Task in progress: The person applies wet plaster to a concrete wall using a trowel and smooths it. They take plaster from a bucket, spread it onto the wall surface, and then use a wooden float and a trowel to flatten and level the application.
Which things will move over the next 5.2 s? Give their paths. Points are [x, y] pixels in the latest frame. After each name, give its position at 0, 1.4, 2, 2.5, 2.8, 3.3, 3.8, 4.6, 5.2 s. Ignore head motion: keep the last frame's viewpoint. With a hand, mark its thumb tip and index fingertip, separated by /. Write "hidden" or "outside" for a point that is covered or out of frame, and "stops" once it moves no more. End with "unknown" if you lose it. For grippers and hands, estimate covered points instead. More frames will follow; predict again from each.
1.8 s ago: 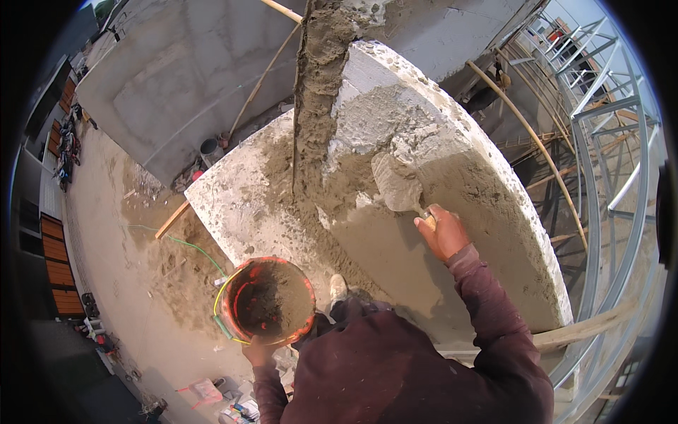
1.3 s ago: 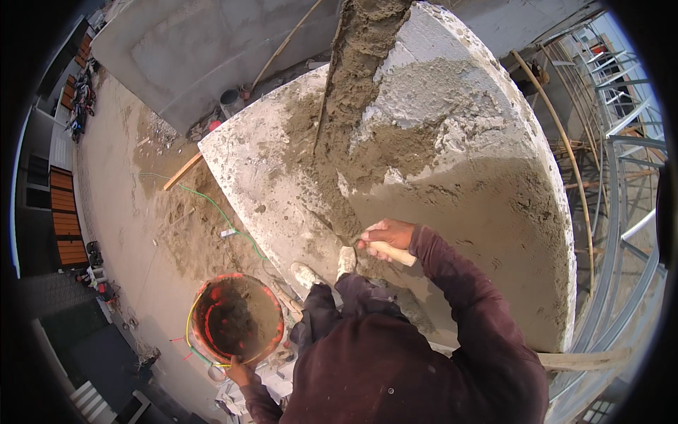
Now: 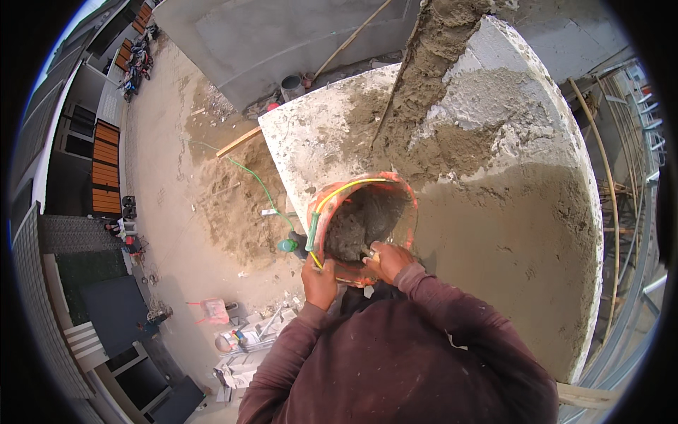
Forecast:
orange bucket with yellow handle: [363, 229] [366, 221] [360, 216] [321, 234] [286, 261] [279, 254] [292, 251] [273, 267] [280, 256]
trowel with wooden handle: [355, 242] [374, 229] [367, 241] [341, 241] [457, 183] [449, 181] [513, 173] [487, 166] [481, 170]
left hand: [330, 262]/[327, 251] [343, 255]/[336, 240] [334, 268]/[327, 240] [298, 275]/[295, 268] [267, 294]/[261, 285] [265, 288]/[262, 282] [274, 283]/[273, 279] [259, 298]/[261, 298] [264, 288]/[265, 287]
right hand: [367, 259]/[375, 249] [400, 236]/[398, 224] [368, 251]/[374, 242] [368, 260]/[373, 243] [473, 196]/[467, 211] [466, 205]/[476, 202] [521, 207]/[529, 213] [496, 193]/[492, 194] [493, 200]/[497, 199]

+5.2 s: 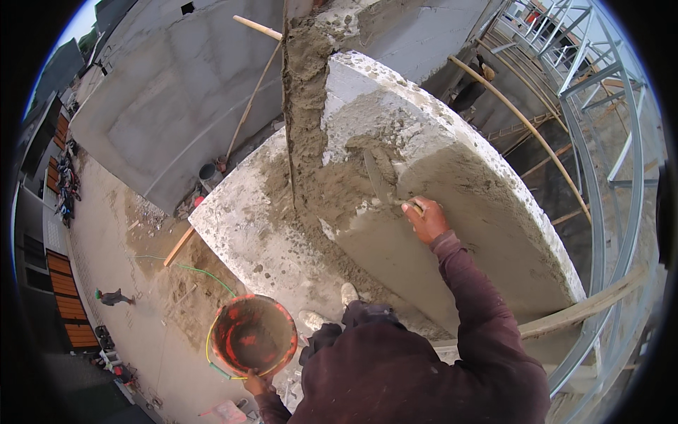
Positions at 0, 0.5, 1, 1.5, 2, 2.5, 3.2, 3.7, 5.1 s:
orange bucket with yellow handle: [253, 336] [260, 340] [256, 351] [270, 292] [300, 262] [303, 266] [287, 272] [245, 351] [295, 265]
trowel with wooden handle: [383, 189] [320, 232] [331, 165] [289, 267] [314, 270] [314, 261] [291, 291] [280, 241] [293, 249]
left hand: [252, 369]/[253, 368] [262, 372]/[262, 372] [258, 384]/[255, 381] [263, 336]/[258, 329] [289, 305]/[286, 299] [294, 310]/[287, 302] [281, 317]/[277, 315] [254, 385]/[250, 382] [274, 306]/[271, 298]
right hand: [404, 209]/[410, 204] [356, 249]/[363, 232] [347, 179]/[355, 176] [320, 277]/[317, 266] [323, 287]/[330, 281] [335, 272]/[341, 267] [313, 298]/[316, 286] [302, 238]/[309, 252] [310, 274]/[306, 262]

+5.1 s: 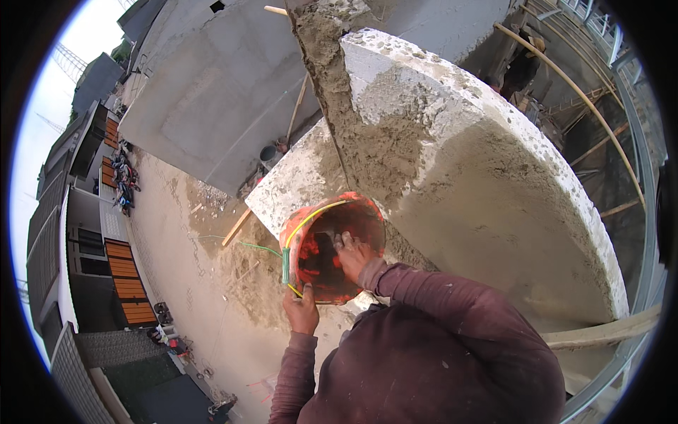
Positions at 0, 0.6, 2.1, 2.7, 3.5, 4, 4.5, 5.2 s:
orange bucket with yellow handle: [333, 247] [321, 250] [293, 294] [331, 234] [323, 231] [331, 239] [279, 301] [295, 299]
trowel with wooden handle: [333, 231] [342, 244] [421, 145] [321, 243] [341, 241] [331, 256] [256, 291] [406, 154]
left hand: [309, 286]/[306, 278] [306, 291]/[294, 278] [288, 327]/[284, 325] [300, 270]/[300, 264] [308, 277]/[300, 266] [317, 282]/[305, 268] [280, 331]/[278, 328] [298, 326]/[292, 324]
right hand: [348, 257]/[345, 244] [359, 244]/[359, 238] [452, 173]/[436, 180] [353, 259]/[348, 245] [344, 248]/[350, 242] [340, 268]/[345, 255] [291, 292]/[305, 287] [442, 178]/[427, 188]

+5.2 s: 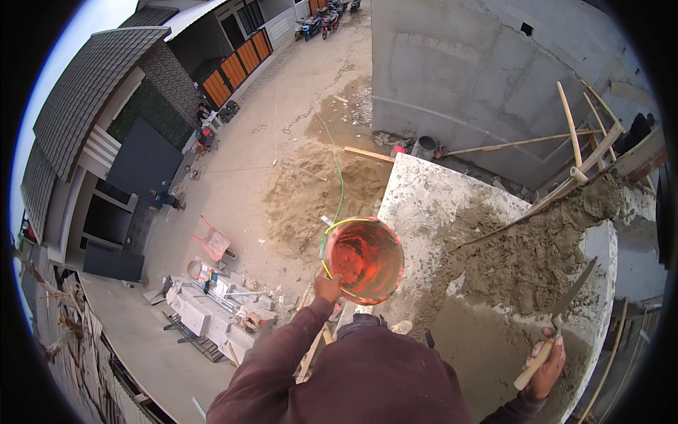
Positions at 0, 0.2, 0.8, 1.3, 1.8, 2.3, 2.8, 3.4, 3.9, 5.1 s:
orange bucket with yellow handle: [363, 261] [423, 266] [431, 273] [451, 270] [447, 272] [454, 260] [467, 266] [319, 284] [266, 338] [345, 214]
trowel with wooden handle: [564, 307] [452, 297] [474, 280] [486, 276] [469, 266] [473, 277] [438, 284] [443, 238] [532, 223] [475, 186]
left hand: [338, 277]/[335, 269] [389, 277]/[388, 267] [391, 285]/[391, 276] [408, 284]/[407, 279] [403, 280]/[403, 274] [408, 272]/[412, 252] [417, 277]/[417, 267] [301, 294]/[296, 289] [271, 346]/[265, 338] [331, 207]/[331, 214]
right hand: [560, 339]/[547, 333] [464, 324]/[458, 321] [472, 301]/[475, 294] [480, 297]/[487, 285] [472, 290]/[475, 279] [474, 302]/[477, 299] [451, 309]/[439, 303] [462, 289]/[468, 273] [537, 234]/[529, 236] [477, 195]/[483, 200]

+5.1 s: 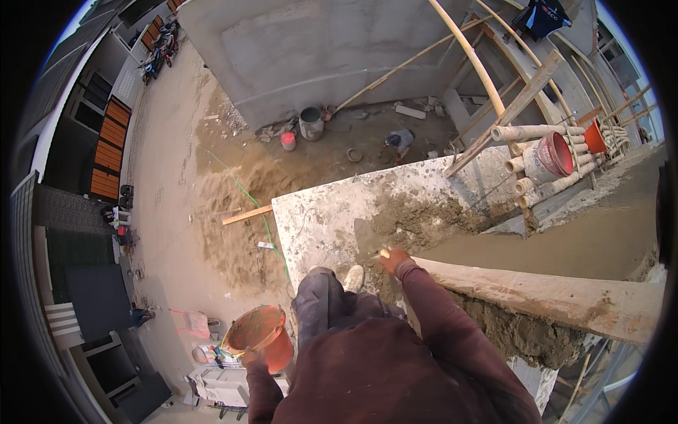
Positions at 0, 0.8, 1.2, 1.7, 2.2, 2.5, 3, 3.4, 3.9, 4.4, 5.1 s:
orange bucket with yellow handle: [260, 338] [234, 166] [299, 110] [325, 195] stops
trowel with wooden handle: [371, 242] [413, 210] [408, 214] [406, 226] [404, 207] [447, 199] [491, 170] [514, 152] [516, 144] stops
left hand: [244, 344]/[249, 344] [220, 175]/[220, 183] [340, 136]/[335, 143] [308, 208]/[303, 229] [310, 220]/[312, 237] [298, 208]/[300, 206] [296, 164]/[295, 169] [298, 172]/[295, 176] [334, 185]/[329, 191] [317, 204]/[302, 204] [316, 207]/[304, 208]
right hand: [378, 260]/[389, 251] [416, 226]/[424, 230] [412, 238]/[420, 241] [409, 246]/[416, 251] [408, 231]/[417, 236] [436, 214]/[440, 222] [481, 192]/[489, 199] [514, 177]/[523, 180] [473, 163]/[477, 168] [365, 185]/[367, 189] [355, 180]/[361, 189]

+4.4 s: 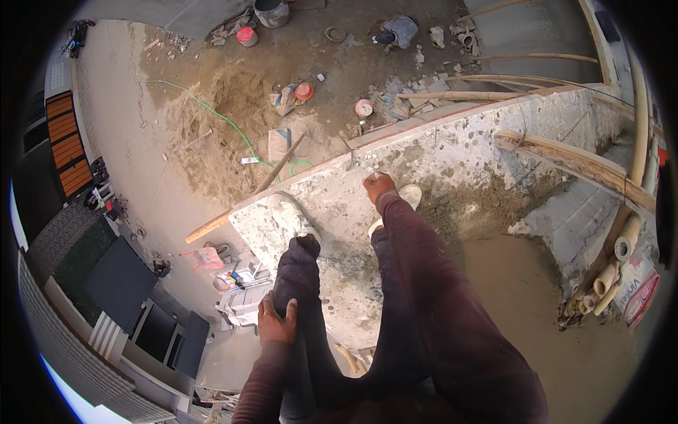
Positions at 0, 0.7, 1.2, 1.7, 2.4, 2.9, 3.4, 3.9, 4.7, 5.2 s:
thin dark rope: [352, 152] [341, 153] [346, 201] [332, 216] [361, 246] [356, 254] [357, 248] [353, 248] [335, 293] [292, 409]
left hand: [295, 304]/[272, 295] [294, 311]/[276, 304] [288, 298]/[281, 292] [236, 302]/[236, 297] [234, 291]/[236, 290] [245, 302]/[247, 301] [232, 306]/[238, 302] [237, 327]/[241, 324] [253, 353]/[248, 332] outside/[424, 383]
right hand: [363, 180]/[368, 182] [345, 165]/[355, 174] [362, 226]/[386, 221] [359, 254]/[360, 244] [387, 281]/[409, 259] [382, 294]/[406, 277] [390, 289]/[394, 279] [391, 289]/[394, 279] [381, 336]/[399, 314] outside

